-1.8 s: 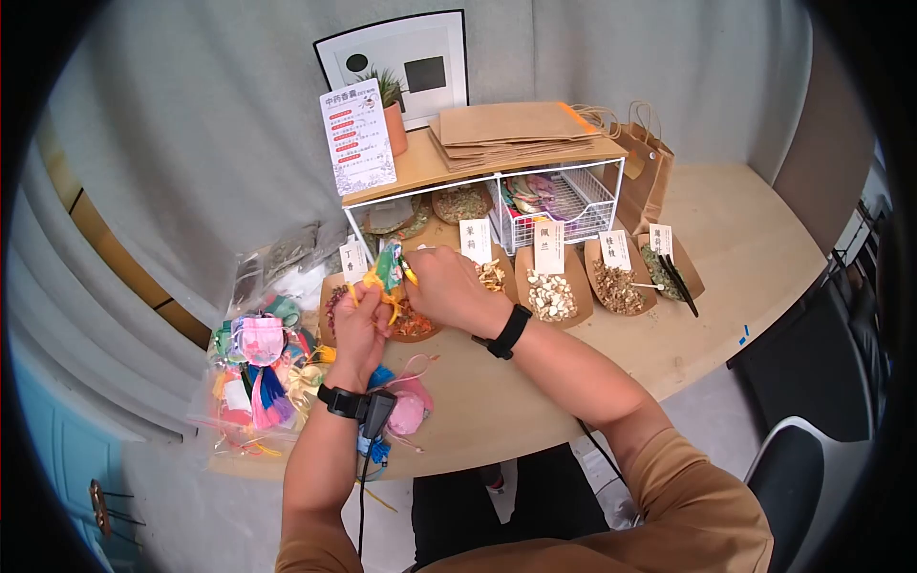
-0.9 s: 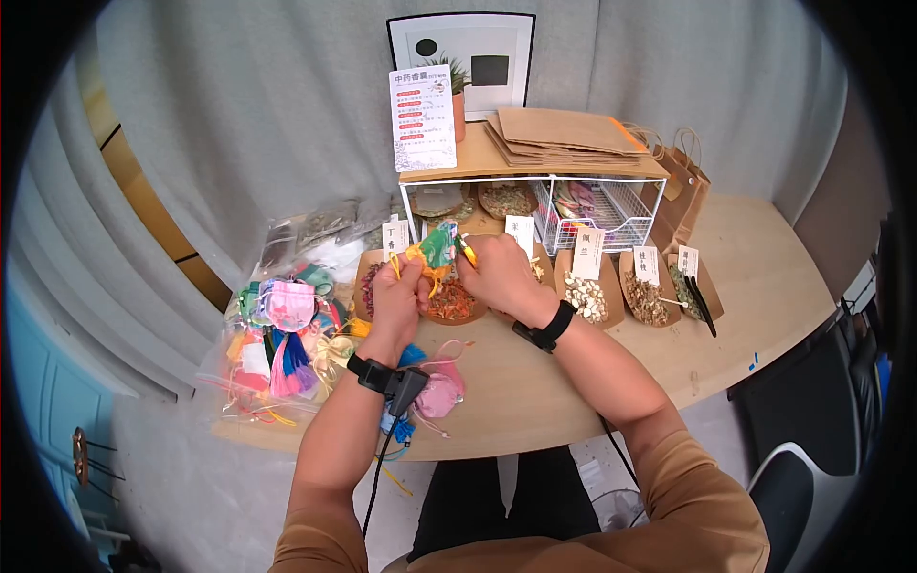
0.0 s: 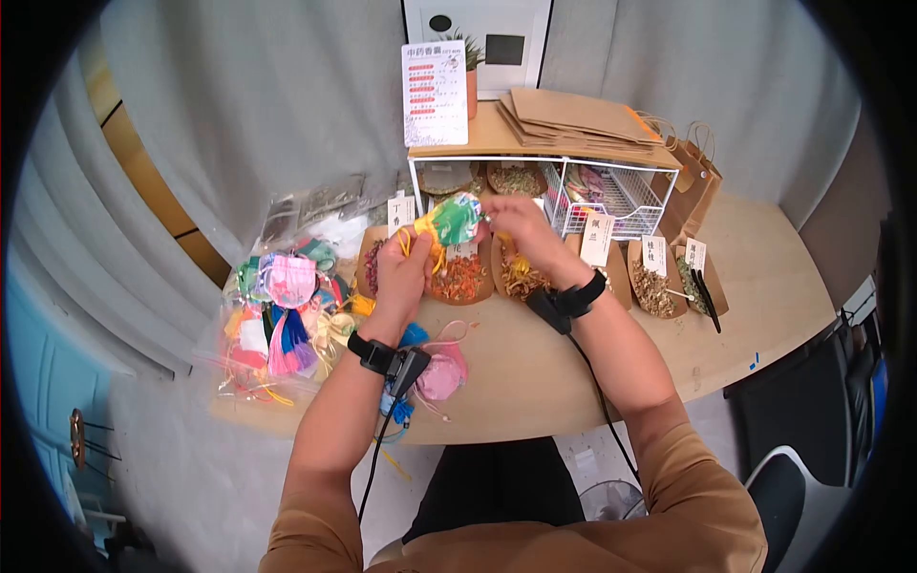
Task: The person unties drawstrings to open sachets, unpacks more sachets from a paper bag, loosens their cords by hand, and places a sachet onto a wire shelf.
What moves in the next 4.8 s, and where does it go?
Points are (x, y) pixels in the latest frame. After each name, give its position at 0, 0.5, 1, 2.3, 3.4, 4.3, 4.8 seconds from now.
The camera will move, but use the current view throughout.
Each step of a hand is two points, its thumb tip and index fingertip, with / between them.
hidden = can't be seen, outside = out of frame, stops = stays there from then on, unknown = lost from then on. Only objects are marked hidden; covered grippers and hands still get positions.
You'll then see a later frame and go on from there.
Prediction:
green and yellow drawstring sachet: (453, 221) (460, 224) (453, 247) (464, 227) (465, 223) (467, 226) (464, 232)
left hand: (429, 232)/(428, 244) (443, 241)/(427, 219) (461, 262)/(443, 232) (456, 256)/(447, 242) (440, 245)/(439, 237) (449, 256)/(448, 236) (442, 249)/(425, 236)
right hand: (483, 221)/(474, 224) (469, 233)/(461, 219) (476, 254)/(460, 230) (487, 234)/(496, 243) (489, 222)/(500, 236) (487, 222)/(475, 219) (484, 221)/(469, 222)

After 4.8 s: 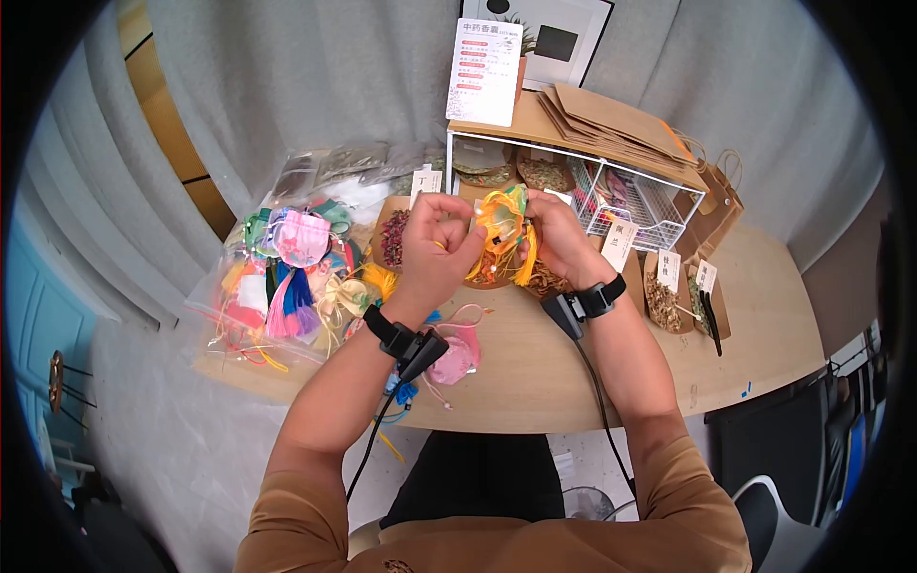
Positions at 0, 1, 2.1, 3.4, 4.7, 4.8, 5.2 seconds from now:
green and yellow drawstring sachet: (503, 213) (495, 220) (491, 201) (502, 178) (504, 224) (505, 221) (506, 206)
left hand: (480, 226)/(465, 210) (476, 230)/(464, 224) (463, 208)/(489, 211) (482, 222)/(474, 188) (485, 231)/(484, 210) (476, 230)/(476, 206) (461, 215)/(469, 182)
right hand: (522, 206)/(506, 205) (507, 211)/(494, 216) (509, 211)/(511, 191) (525, 189)/(520, 187) (515, 215)/(512, 223) (520, 209)/(516, 219) (527, 198)/(518, 209)

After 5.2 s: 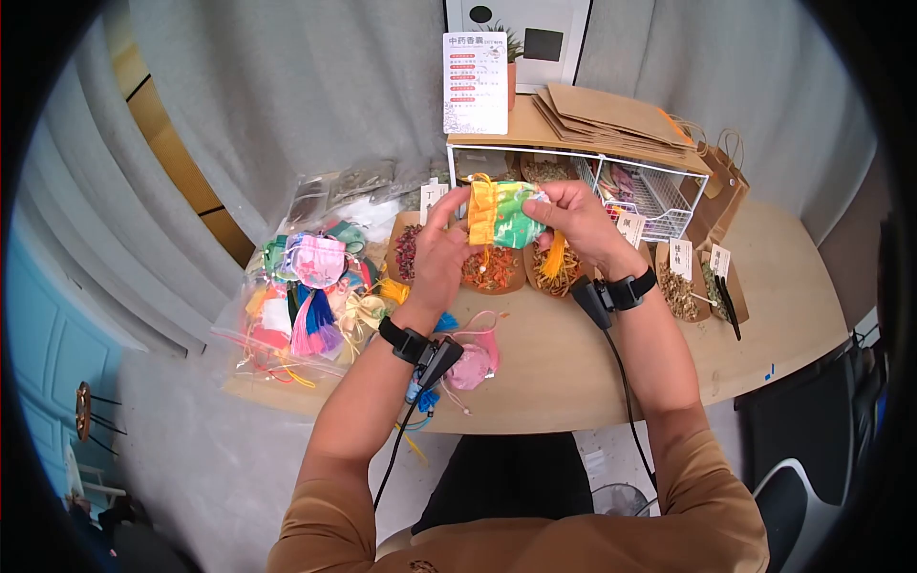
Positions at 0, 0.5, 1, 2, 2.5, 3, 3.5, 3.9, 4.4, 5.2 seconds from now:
green and yellow drawstring sachet: (506, 213) (496, 234) (510, 249) (489, 229) (489, 215) (575, 336) (623, 356) (633, 364) (632, 353) (628, 340)
left hand: (464, 226)/(469, 193) (494, 246)/(484, 220) (487, 258)/(490, 237) (482, 229)/(495, 228) (440, 209)/(448, 213) (453, 225)/(454, 230) (466, 227)/(464, 235) (465, 218)/(464, 227) (440, 350)/(424, 363) (443, 447)/(435, 444)
right hand: (525, 204)/(518, 215) (521, 246)/(509, 228) (524, 250)/(499, 228) (499, 217)/(498, 216) (524, 205)/(515, 197) (604, 345)/(595, 344) (648, 367)/(641, 357) (642, 397)/(647, 379) (640, 391)/(650, 374) (596, 393)/(621, 357)

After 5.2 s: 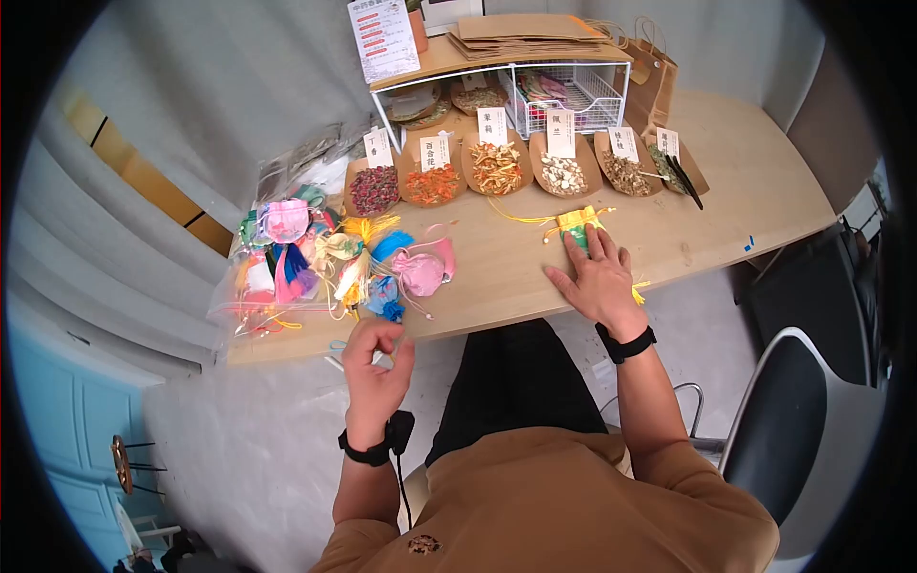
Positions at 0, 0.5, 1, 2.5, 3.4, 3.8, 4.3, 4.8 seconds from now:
pink drawstring sachet: (421, 274) (421, 274) (430, 268) (474, 203) (474, 216) (477, 216) (473, 231) (477, 236)
left hand: (407, 340)/(398, 337) (412, 273)/(397, 249) (432, 275)/(411, 255) (453, 191)/(454, 172) (460, 208)/(454, 188) (461, 213)/(451, 197) (463, 223)/(448, 207) (462, 227)/(454, 216)
right hand: (551, 271)/(571, 235) (552, 266)/(576, 228) (547, 261)/(571, 224) (466, 218)/(470, 229) (481, 201)/(485, 197) (481, 201)/(486, 197) (479, 212)/(483, 207) (484, 216)/(489, 213)

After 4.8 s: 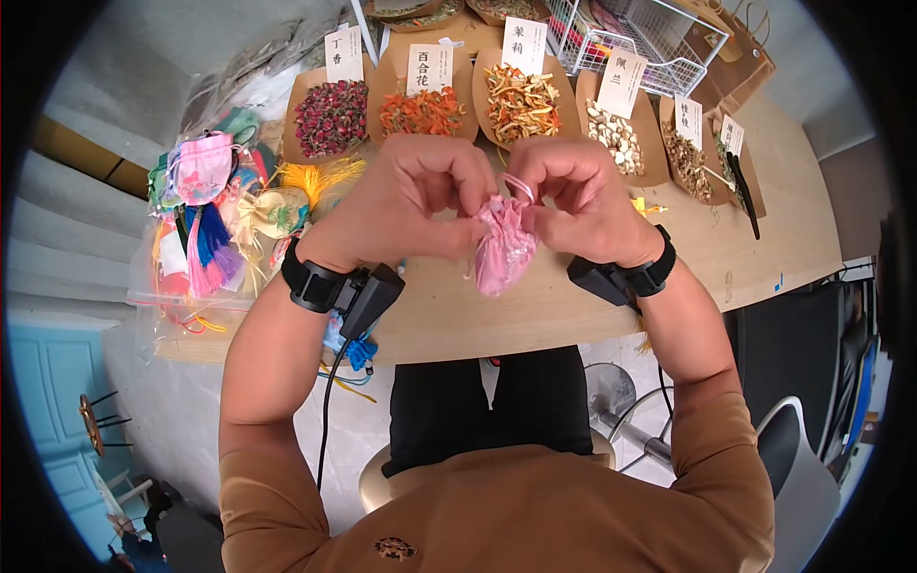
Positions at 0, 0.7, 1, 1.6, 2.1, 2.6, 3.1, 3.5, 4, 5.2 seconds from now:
pink drawstring sachet: (503, 248) (511, 223) (502, 224) (490, 224) (494, 211) (502, 204) (493, 223) (492, 215) (491, 230) (491, 225)
left hand: (484, 237)/(472, 214) (496, 194)/(488, 203) (490, 203)/(483, 201) (487, 215)/(480, 195) (482, 197)/(483, 172) (477, 207)/(484, 185) (471, 221)/(469, 206) (478, 202)/(456, 203) (483, 206)/(454, 207) (476, 200)/(457, 189)
right hand: (523, 216)/(535, 214) (523, 186)/(533, 187) (514, 193)/(523, 193) (506, 227)/(514, 215) (512, 209)/(520, 213) (518, 198)/(527, 201) (519, 220)/(536, 210) (516, 211)/(518, 204) (521, 216)/(542, 215) (522, 211)/(553, 214)

